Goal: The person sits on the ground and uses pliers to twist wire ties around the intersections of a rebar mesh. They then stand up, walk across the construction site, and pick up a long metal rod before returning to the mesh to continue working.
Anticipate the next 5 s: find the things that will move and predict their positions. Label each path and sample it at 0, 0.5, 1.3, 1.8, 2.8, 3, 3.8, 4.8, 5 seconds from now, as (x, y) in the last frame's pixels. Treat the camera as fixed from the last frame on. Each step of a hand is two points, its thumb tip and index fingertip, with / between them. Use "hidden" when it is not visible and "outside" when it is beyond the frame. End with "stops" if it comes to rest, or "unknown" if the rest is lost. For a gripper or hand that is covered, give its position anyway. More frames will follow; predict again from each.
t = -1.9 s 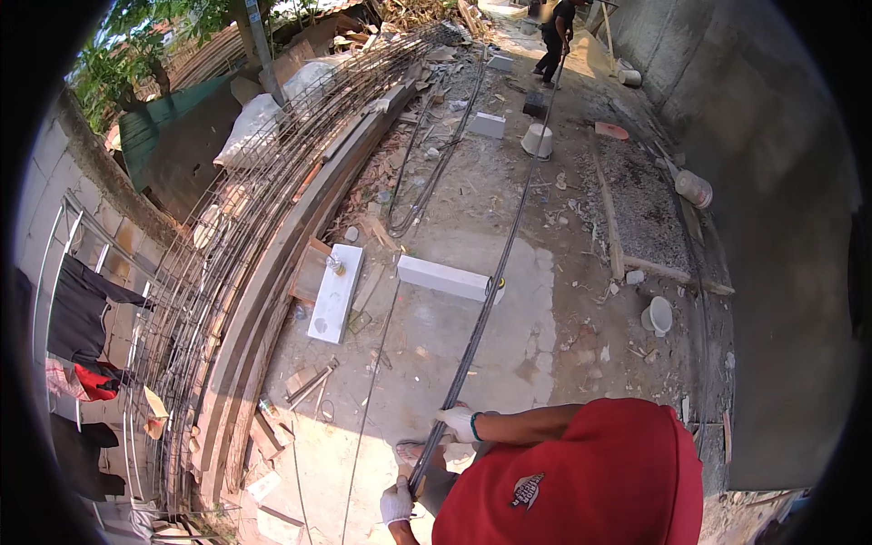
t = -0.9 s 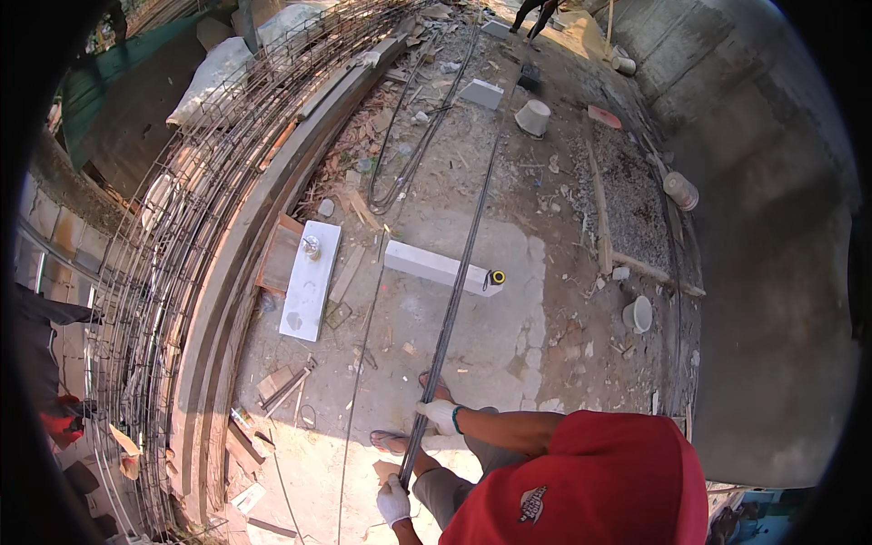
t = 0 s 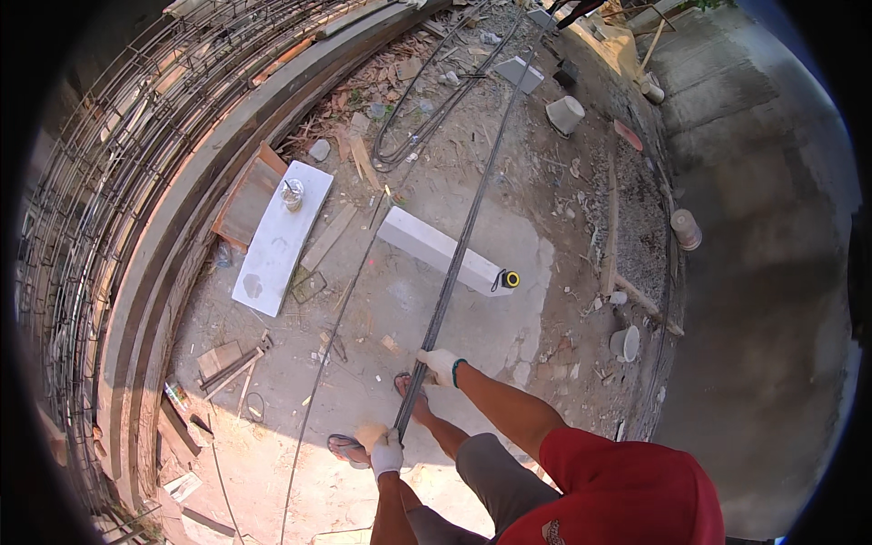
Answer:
bundle of long steel rebar rods: (456, 259) (452, 260) (434, 269) stops
yellow and black tape measure: (511, 279) (511, 279) (511, 279) (511, 279) (507, 354) (518, 417) (450, 522) outside outside
scrap of brown cement-bag paper: (371, 436) (319, 469) (354, 532) (363, 522) (382, 499) (373, 540) outside outside outside
left hand: (392, 429)/(395, 436) (338, 459)/(340, 464) (368, 530)/(375, 534) outside (415, 514)/(406, 517) (416, 535)/(407, 535) outside outside outside
right hand: (416, 354)/(414, 360) (404, 352)/(402, 361) (436, 397)/(439, 387) (491, 333)/(500, 317) (503, 361)/(502, 343) (510, 413)/(508, 402) (432, 510)/(442, 509) outside outside

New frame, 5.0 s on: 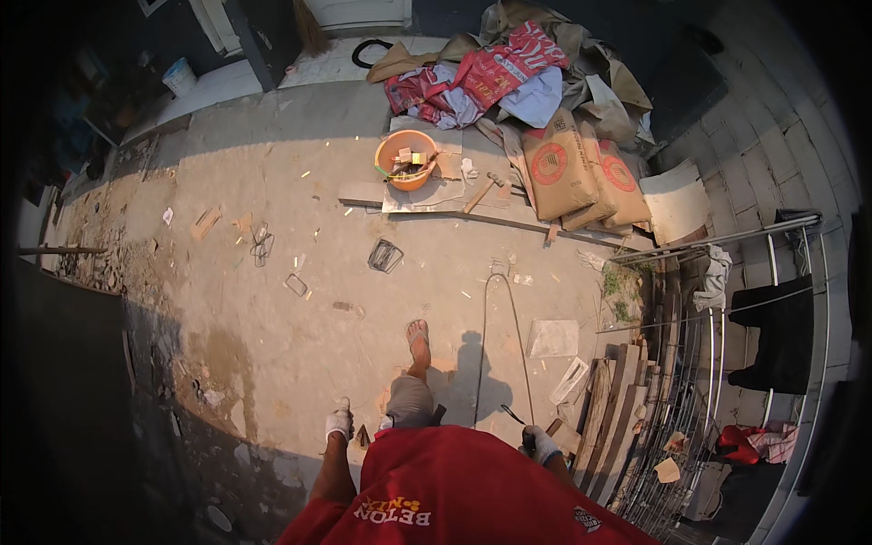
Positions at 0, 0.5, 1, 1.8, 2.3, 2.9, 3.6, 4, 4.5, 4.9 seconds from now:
yellow and black tape measure: (527, 441) (520, 319) (437, 128) hidden hidden hidden hidden hidden hidden hidden
scrap of brown cement-bag paper: (362, 436) (351, 335) (408, 260) (534, 187) (514, 163) (556, 196) (662, 272) (715, 265) (760, 258) (770, 273)
left hand: (347, 395)/(351, 413) (340, 300)/(345, 326) (406, 232)/(413, 262) (529, 165)/(525, 192) (505, 145)/(507, 140) (551, 173)/(552, 177) (692, 208)/(690, 206) (716, 232)/(714, 233) (753, 221)/(755, 222) (774, 237)/(776, 239)
right hand: (530, 428)/(529, 435) (518, 312)/(517, 319) (476, 174)/(476, 180) (554, 163)/(540, 167) (517, 158)/(514, 165) (568, 194)/(559, 195) (698, 252)/(692, 258) (734, 281)/(727, 283) (767, 264)/(763, 264) (777, 279)/(775, 282)

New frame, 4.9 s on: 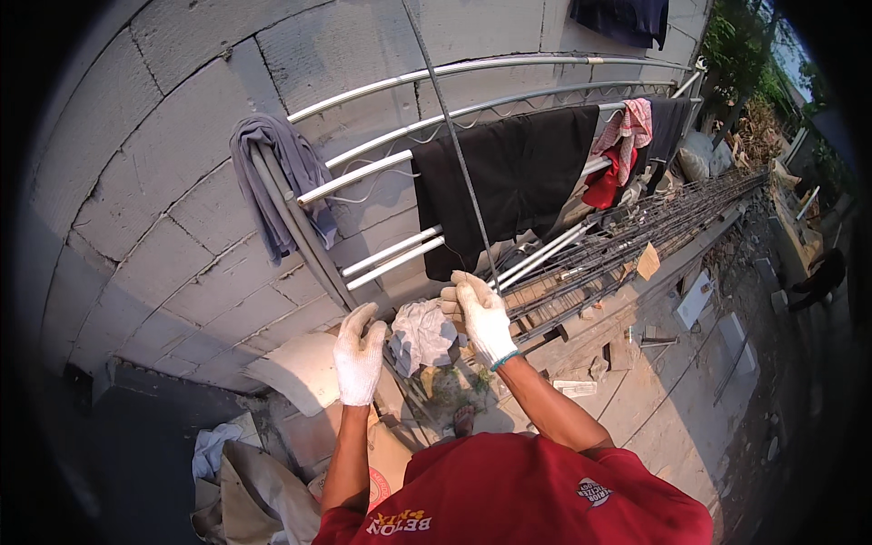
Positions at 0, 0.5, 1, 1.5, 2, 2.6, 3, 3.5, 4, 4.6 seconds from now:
scrap of brown cement-bag paper: (452, 308) (439, 311) hidden hidden hidden hidden hidden (412, 319) (393, 318) (432, 317)
left hand: (380, 327)/(371, 308) (395, 269)/(389, 251) (383, 268)/(362, 247) (382, 266)/(366, 246) (389, 273)/(380, 249) (375, 276)/(367, 258) (387, 280)/(378, 255) (387, 275)/(379, 245) (386, 276)/(379, 259) (383, 275)/(384, 256)
right hand: (459, 286)/(450, 277) (391, 284)/(392, 286) (387, 285)/(389, 281) (383, 285)/(384, 282) (388, 288)/(390, 278) (375, 286)/(376, 283) (391, 287)/(391, 287) (391, 282)/(398, 282) (385, 248)/(382, 264) (385, 244)/(383, 236)

